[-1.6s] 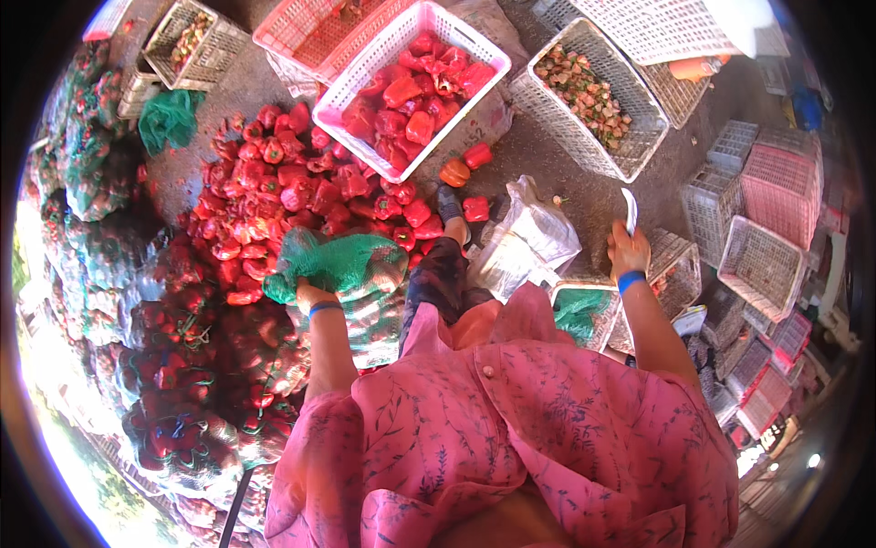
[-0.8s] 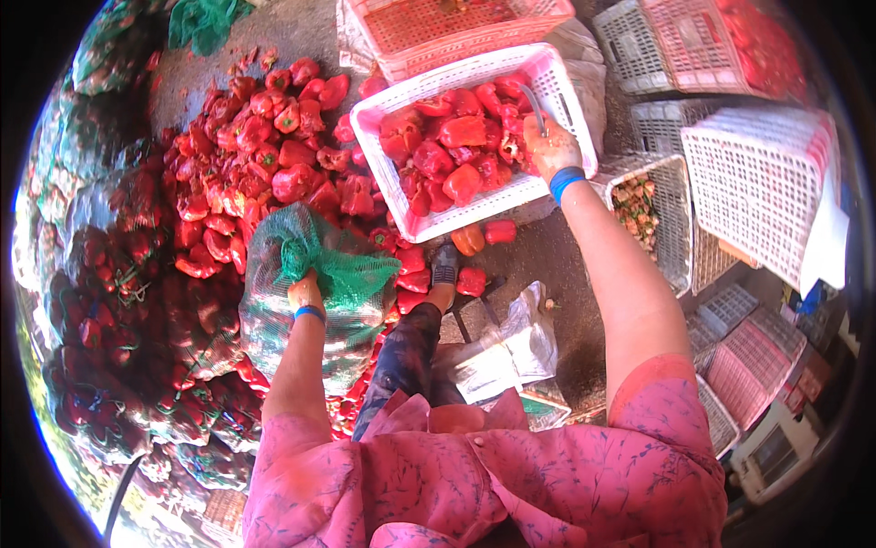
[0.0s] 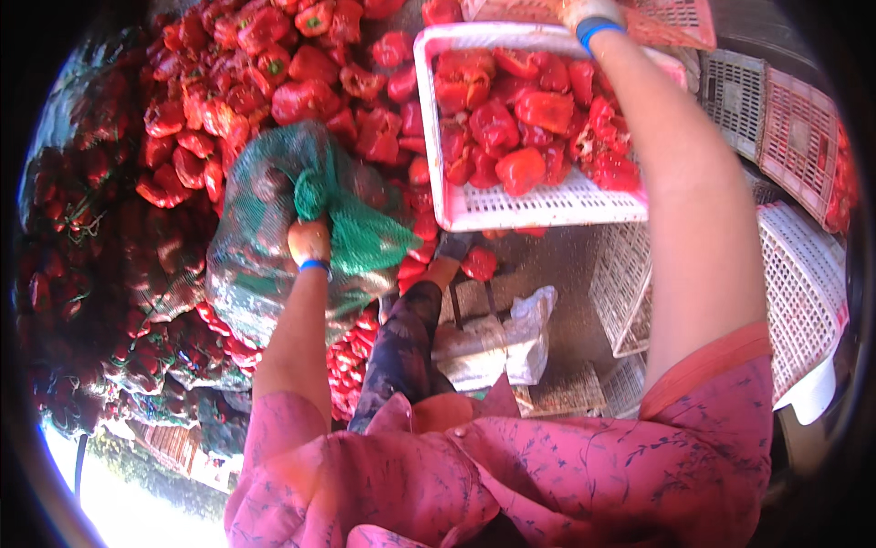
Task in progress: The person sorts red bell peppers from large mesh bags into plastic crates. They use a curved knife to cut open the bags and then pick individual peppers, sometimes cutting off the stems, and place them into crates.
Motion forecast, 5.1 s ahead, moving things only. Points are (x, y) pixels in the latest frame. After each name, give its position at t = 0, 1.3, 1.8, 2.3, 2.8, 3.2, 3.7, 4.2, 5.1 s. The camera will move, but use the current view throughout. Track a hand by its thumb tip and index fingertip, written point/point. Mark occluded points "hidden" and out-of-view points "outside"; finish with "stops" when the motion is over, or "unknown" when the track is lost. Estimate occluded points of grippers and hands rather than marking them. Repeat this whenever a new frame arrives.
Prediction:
curved knife with wooden handle: hidden (586, 10) (596, 4) outside outside outside hidden hidden hidden
green mesh bag: (301, 233) (286, 219) (282, 229) (273, 247) (234, 315) (220, 387) (74, 419) (138, 439) hidden
left hand: (315, 210)/(314, 208) (329, 202)/(328, 208) (329, 190)/(332, 193) (344, 193)/(345, 189) (323, 293)/(315, 283) (254, 379)/(238, 354) unknown
right hand: outside (588, 26)/(592, 4) (598, 22)/(603, 13) (575, 16)/(581, 4) (347, 258)/(326, 239) (325, 269)/(292, 291) unknown

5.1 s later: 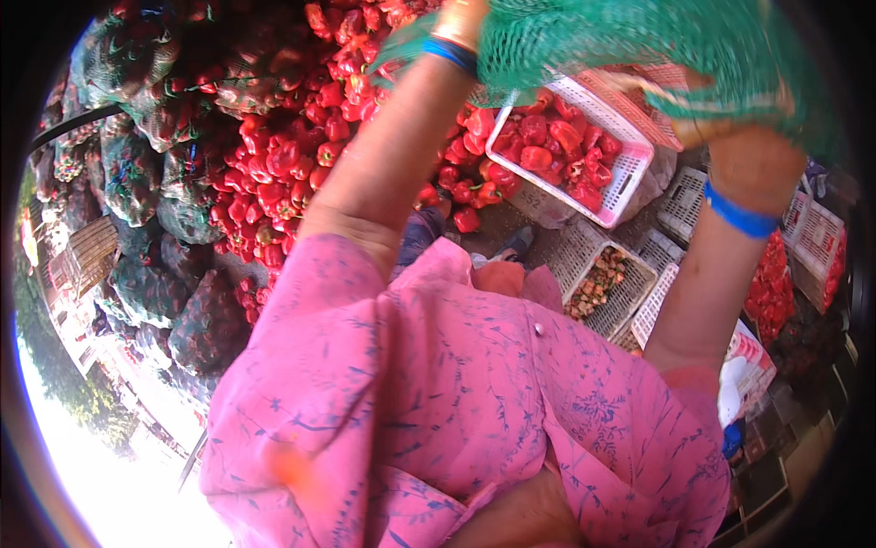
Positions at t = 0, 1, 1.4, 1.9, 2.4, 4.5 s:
curved knife with wooden handle: (677, 110) hidden hidden hidden (543, 382) (592, 166)
green mesh bag: (630, 44) (583, 461) (479, 465) (405, 359) (485, 368) hidden
left hand: (520, 56)/(507, 19) (629, 267)/(616, 261) (613, 235)/(596, 221) (586, 223)/(571, 211) (537, 183)/(522, 184) (496, 138)/(483, 135)
right hand: (775, 121)/(763, 85) (539, 463)/(554, 466) (442, 452)/(454, 457) (394, 401)/(381, 409) (540, 374)/(532, 373) (584, 154)/(586, 146)

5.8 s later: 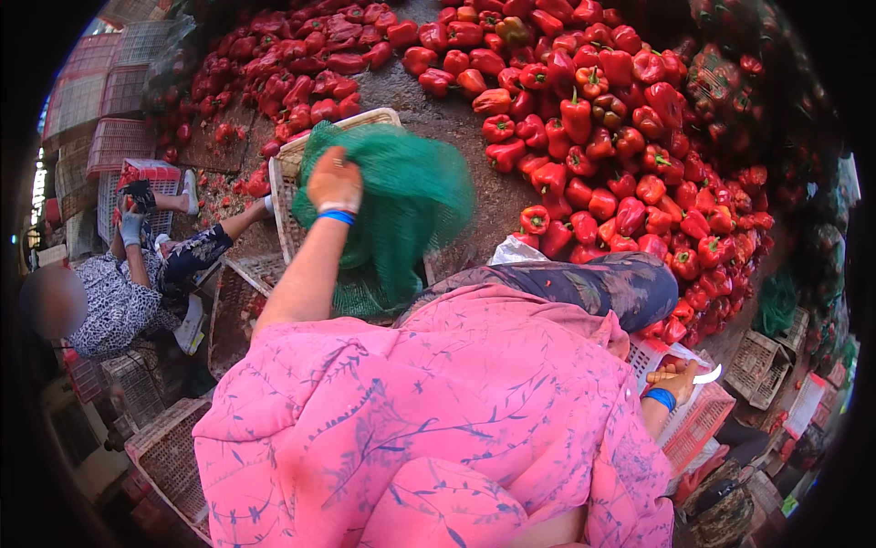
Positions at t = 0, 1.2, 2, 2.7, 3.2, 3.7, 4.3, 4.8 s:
curved knife with wooden handle: (691, 378) (673, 436) (592, 478) (629, 443) (667, 426) (671, 433) (671, 448) (651, 457)
green mesh bag: (394, 199) (363, 218) (423, 176) stops
red bell pepper with long green stem: hidden (524, 244) (502, 250) (536, 226) (709, 317) (672, 398) (663, 404) (641, 413)
left hand: (350, 168)/(347, 154) (323, 172)/(301, 173) (506, 252)/(491, 252) (550, 229)/(544, 221) (726, 346)/(725, 337) (677, 440)/(699, 410) (683, 431)/(684, 426) (682, 437)/(678, 440)
right hand: (696, 358)/(681, 365) (682, 421)/(672, 423) (622, 465)/(615, 465) (638, 434)/(634, 436) (670, 418)/(666, 415) (670, 428)/(661, 427) (679, 437)/(680, 432) (663, 458)/(665, 443)

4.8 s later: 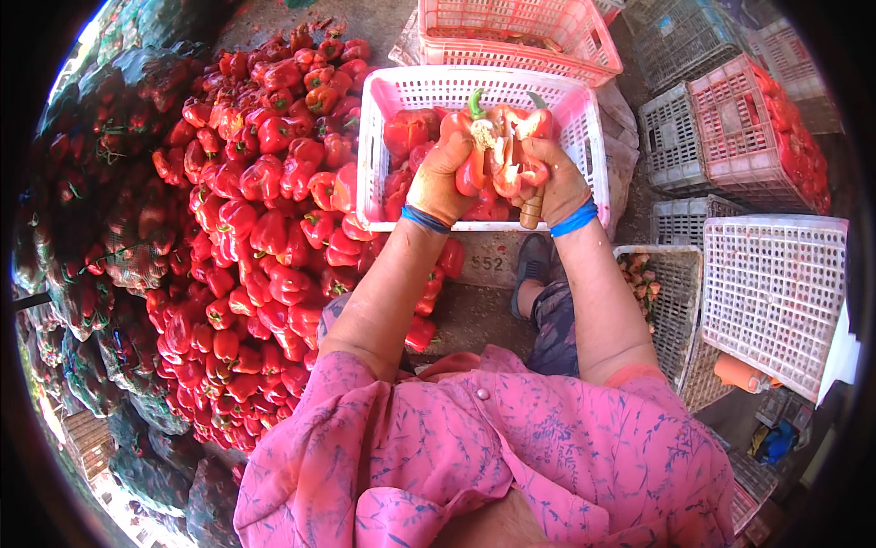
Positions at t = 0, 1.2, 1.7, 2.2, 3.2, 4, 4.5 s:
curved knife with wooden handle: (535, 164) (665, 241) (649, 224) (386, 224) (507, 138) (525, 135) (524, 130)
red bell pepper with long green stem: (493, 151) (546, 135) stops
red bell pepper: hidden hidden (305, 316) (293, 270) (468, 141) (493, 152) (493, 143)
left hand: (462, 139)/(483, 119) (433, 145)/(419, 134) (315, 298)/(304, 321) (297, 269)/(291, 259) (457, 130)/(470, 128) (500, 167)/(487, 143) (490, 160)/(483, 134)
right hand: (529, 137)/(502, 141) (681, 209)/(672, 232) (654, 192)/(655, 193) (376, 233)/(381, 244) (477, 151)/(483, 144) (496, 133)/(504, 136) (504, 121)/(497, 122)

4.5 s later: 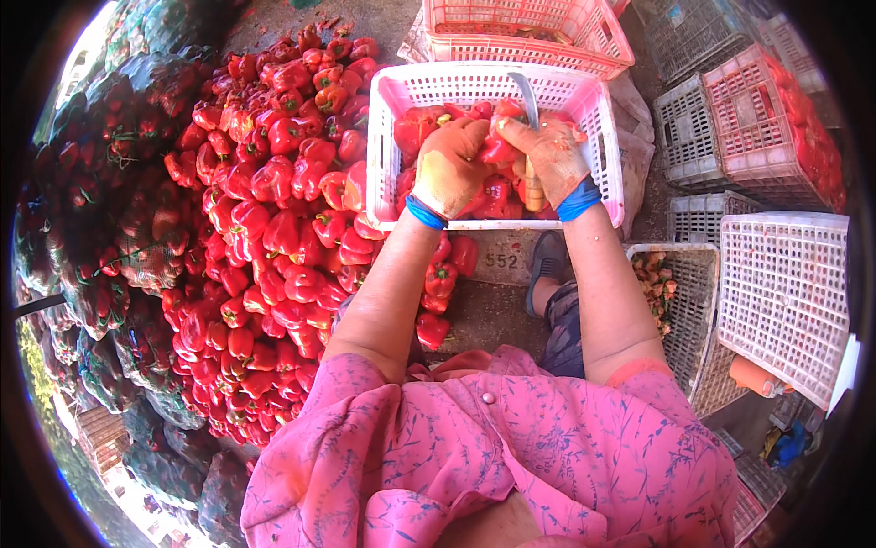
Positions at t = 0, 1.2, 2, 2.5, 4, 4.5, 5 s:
curved knife with wooden handle: (531, 126) (506, 138) (692, 261) (580, 189) (516, 148) (513, 152) (518, 174)
large red bell pepper: hidden hidden hidden (293, 276) (464, 160) (462, 166) (470, 139)
left hand: (498, 157)/(490, 131) (502, 146)/(498, 143) (302, 224)/(286, 236) (311, 270)/(294, 290) (465, 146)/(464, 124) (450, 153)/(453, 125) (398, 128)/(433, 108)
right hand: (510, 118)/(503, 119) (487, 154)/(496, 103) (690, 271)/(699, 267) (561, 173)/(568, 152) (482, 152)/(479, 138) (488, 163)/(476, 158) (525, 123)/(492, 116)

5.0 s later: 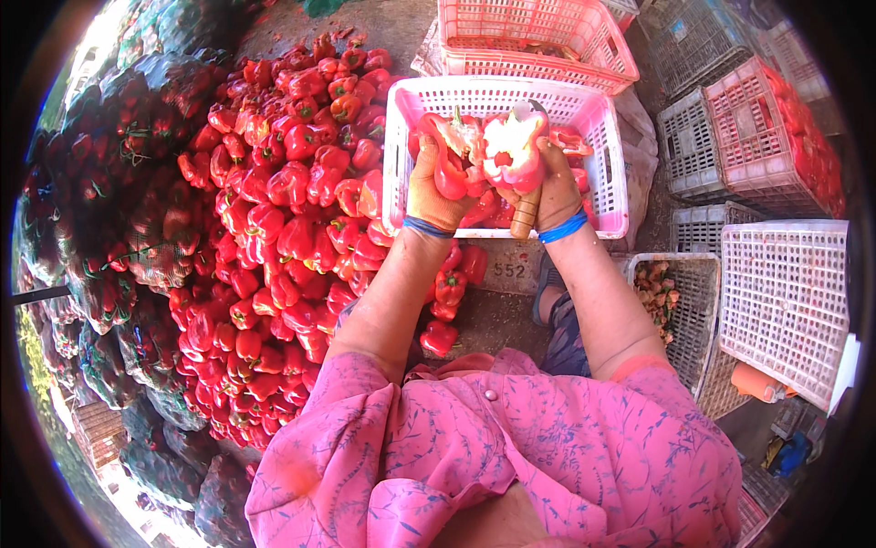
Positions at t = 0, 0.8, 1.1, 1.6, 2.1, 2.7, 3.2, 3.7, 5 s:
curved knife with wooden handle: (530, 185) (522, 163) (514, 168) (527, 171) (531, 168) (632, 244) (528, 154) (534, 144) (505, 158)
left hand: (419, 137)/(450, 120) (518, 194)/(470, 107) (512, 180)/(471, 110) (509, 193)/(493, 114) (484, 165)/(486, 128) (477, 165)/(454, 119) (516, 204)/(514, 155) (476, 175)/(468, 133) (461, 126)/(481, 126)
right hand: (538, 137)/(507, 129) (510, 131)/(490, 142) (502, 152)/(484, 168) (516, 143)/(507, 151) (511, 142)/(510, 154) (649, 196)/(624, 204) (526, 116)/(504, 120) (519, 129)/(512, 139) (476, 168)/(477, 150)

